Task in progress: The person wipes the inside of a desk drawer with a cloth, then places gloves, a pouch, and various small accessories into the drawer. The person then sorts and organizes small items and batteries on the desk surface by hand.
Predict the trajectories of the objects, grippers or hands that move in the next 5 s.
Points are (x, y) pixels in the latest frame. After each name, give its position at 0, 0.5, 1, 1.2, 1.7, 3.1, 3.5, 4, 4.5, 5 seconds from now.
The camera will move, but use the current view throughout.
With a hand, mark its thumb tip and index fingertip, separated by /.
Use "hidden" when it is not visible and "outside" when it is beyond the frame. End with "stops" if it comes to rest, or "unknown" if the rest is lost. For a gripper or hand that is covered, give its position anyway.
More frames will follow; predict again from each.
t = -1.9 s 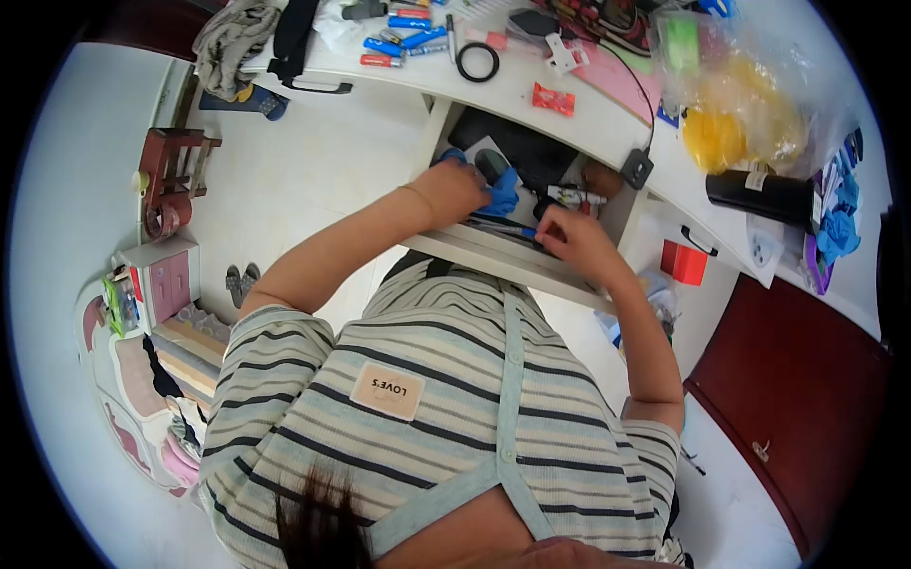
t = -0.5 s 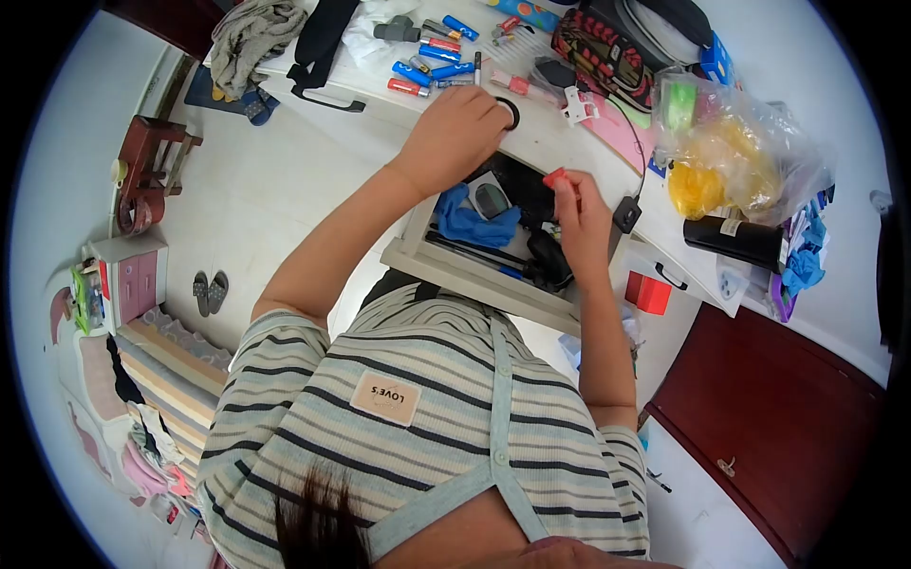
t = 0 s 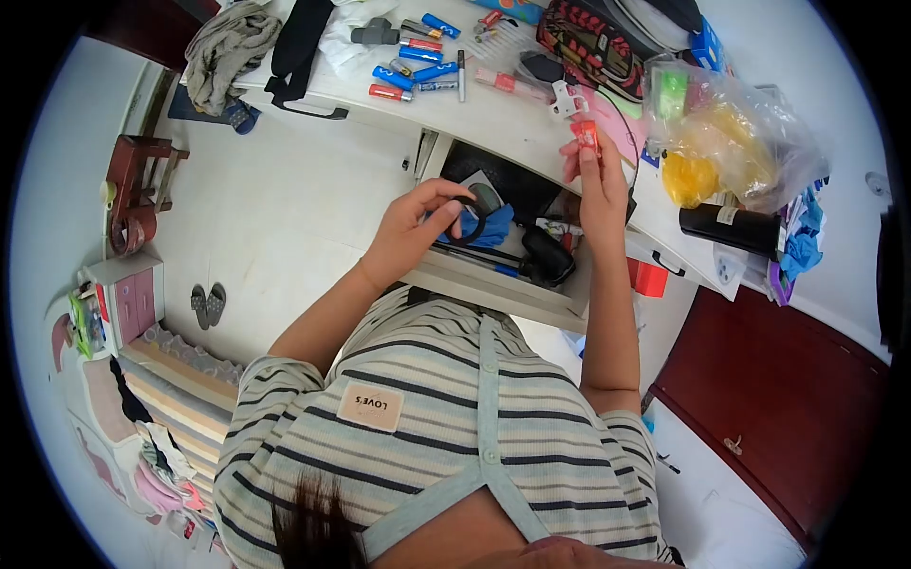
black tape ring: (464, 219) (427, 203) (410, 229) (423, 234) (442, 236) (455, 234) (450, 236) (460, 238) (460, 234) hidden
small red packet: (585, 137) (596, 146) (606, 155) stops
white plastic bracket: (567, 100) (567, 100) (578, 136) (519, 228) (513, 241) stops
clear striped pack: (498, 47) (498, 47) (498, 47) (498, 47) (498, 47) (509, 222) (549, 211) (534, 203) stops
clear bag with pink item: (505, 83) (505, 83) (505, 83) (505, 83) (505, 83) (505, 83) (505, 83) (505, 83) (502, 92) (546, 159)
left hand: (458, 207)/(467, 200) (425, 198)/(424, 187) (429, 194)/(424, 200) (442, 205)/(444, 210) (459, 220)/(460, 220) (497, 216)/(493, 198) (486, 215)/(485, 197) (478, 217)/(484, 211) (473, 214)/(479, 205) (456, 237)/(496, 219)
right hand: (587, 142)/(575, 120) (582, 133)/(598, 104) (591, 131)/(589, 119) (533, 221)/(523, 203) (517, 202)/(511, 190) (550, 243)/(557, 207) (553, 228)/(562, 201) (539, 168)/(533, 138) (515, 108)/(506, 87) (561, 174)/(562, 152)

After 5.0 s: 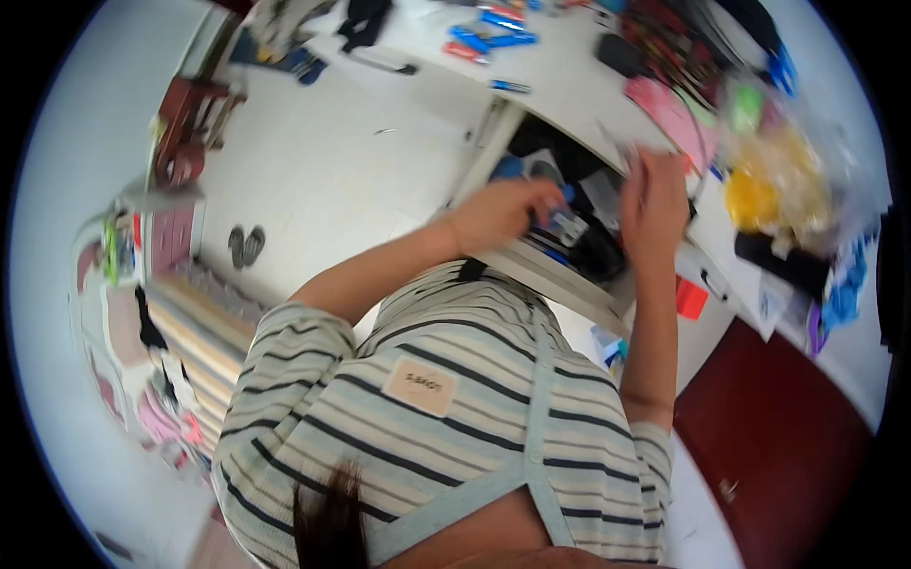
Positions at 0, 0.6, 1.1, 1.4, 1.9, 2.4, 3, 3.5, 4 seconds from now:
black tape ring: hidden hidden hidden hidden (276, 270) (242, 249) hidden hidden (234, 229)
clear bag with pink item: (621, 148) (612, 201) (610, 194) (610, 203) (618, 202) stops
gray pen with black cap: (543, 49) (543, 49) (543, 49) (543, 49) (543, 49) (543, 49) (543, 49) (543, 49) (269, 137)
left hand: (515, 212)/(558, 201) (516, 243)/(533, 228) (517, 244)/(531, 222) (522, 248)/(542, 230) (274, 260)/(273, 253) (240, 248)/(242, 246) (245, 230)/(242, 229) (238, 228)/(236, 223) (238, 228)/(236, 222)
right hand: (632, 167)/(636, 144) (607, 232)/(608, 216) (606, 226)/(605, 211) (613, 252)/(615, 231) (338, 271)/(332, 262) (305, 178)/(312, 175) (304, 149)/(310, 149) (307, 146)/(315, 144) (268, 137)/(269, 138)

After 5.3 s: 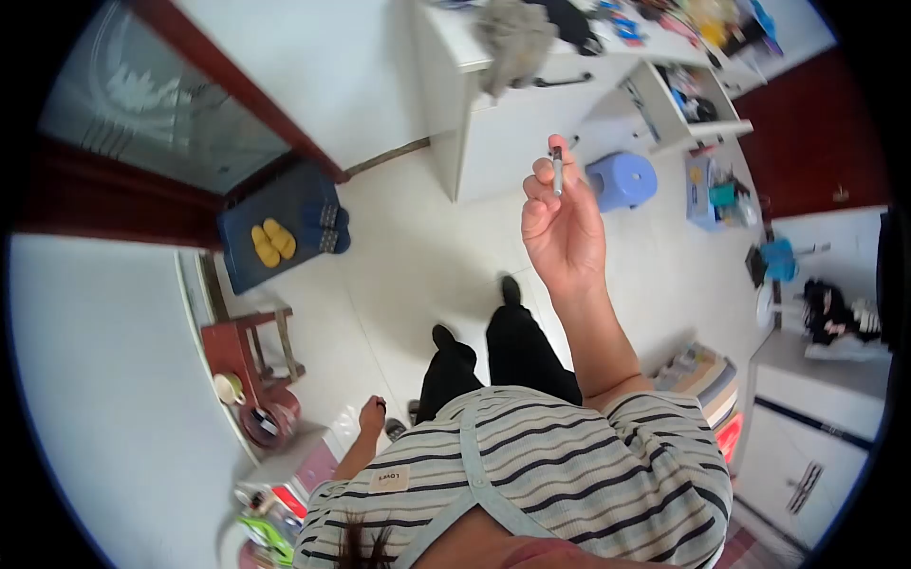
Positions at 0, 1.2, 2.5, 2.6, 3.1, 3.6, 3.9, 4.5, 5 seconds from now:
black tape ring: (382, 405) (726, 171) (687, 119) (687, 116) (689, 101) (694, 103) (693, 119) stops
gray pen with black cap: (557, 169) (758, 161) (712, 108) (709, 107) hidden hidden hidden hidden hidden
left hand: (381, 396)/(381, 397) (750, 162)/(750, 155) (691, 111)/(692, 102) (681, 113)/(684, 103) (693, 98)/(684, 88) (691, 93)/(686, 86) (643, 44)/(640, 23) (594, 19)/outside (614, 21)/(614, 1)
right hand: (573, 167)/(554, 135) (754, 167)/(752, 160) (715, 113)/(709, 104) (714, 109)/(706, 99) (699, 96)/(693, 94) (699, 93)/(697, 89) (697, 108)/(695, 107) (640, 40)/(631, 15) (623, 37)/(623, 26)

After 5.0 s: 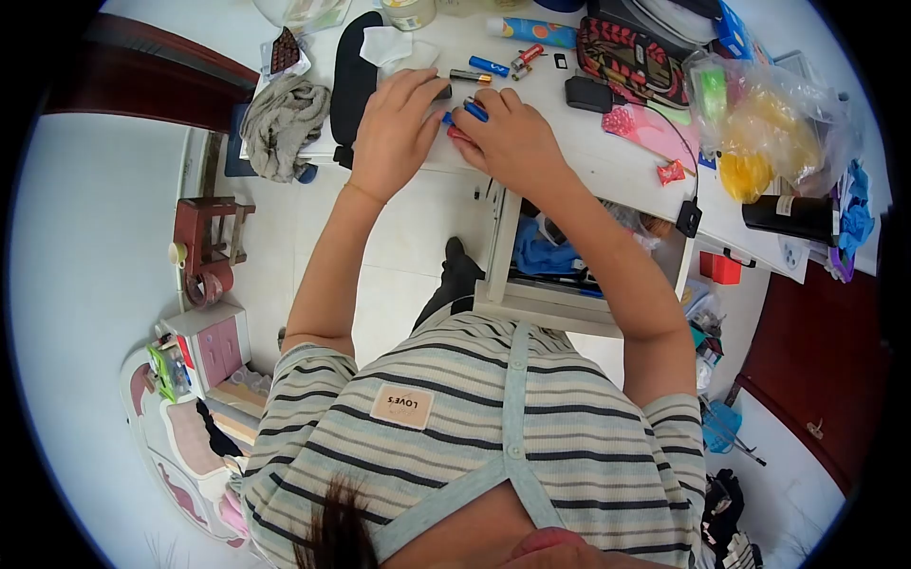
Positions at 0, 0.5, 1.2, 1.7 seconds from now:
bunch of blue and red batteries: (468, 117) (471, 107) (475, 98) (467, 117)
left hand: (436, 110)/(445, 77) (445, 130)/(458, 108) (525, 262)/(527, 257) (567, 227)/(582, 210)
right hand: (460, 134)/(465, 116) (479, 123)/(471, 105) (482, 112)/(480, 97) (487, 124)/(465, 98)

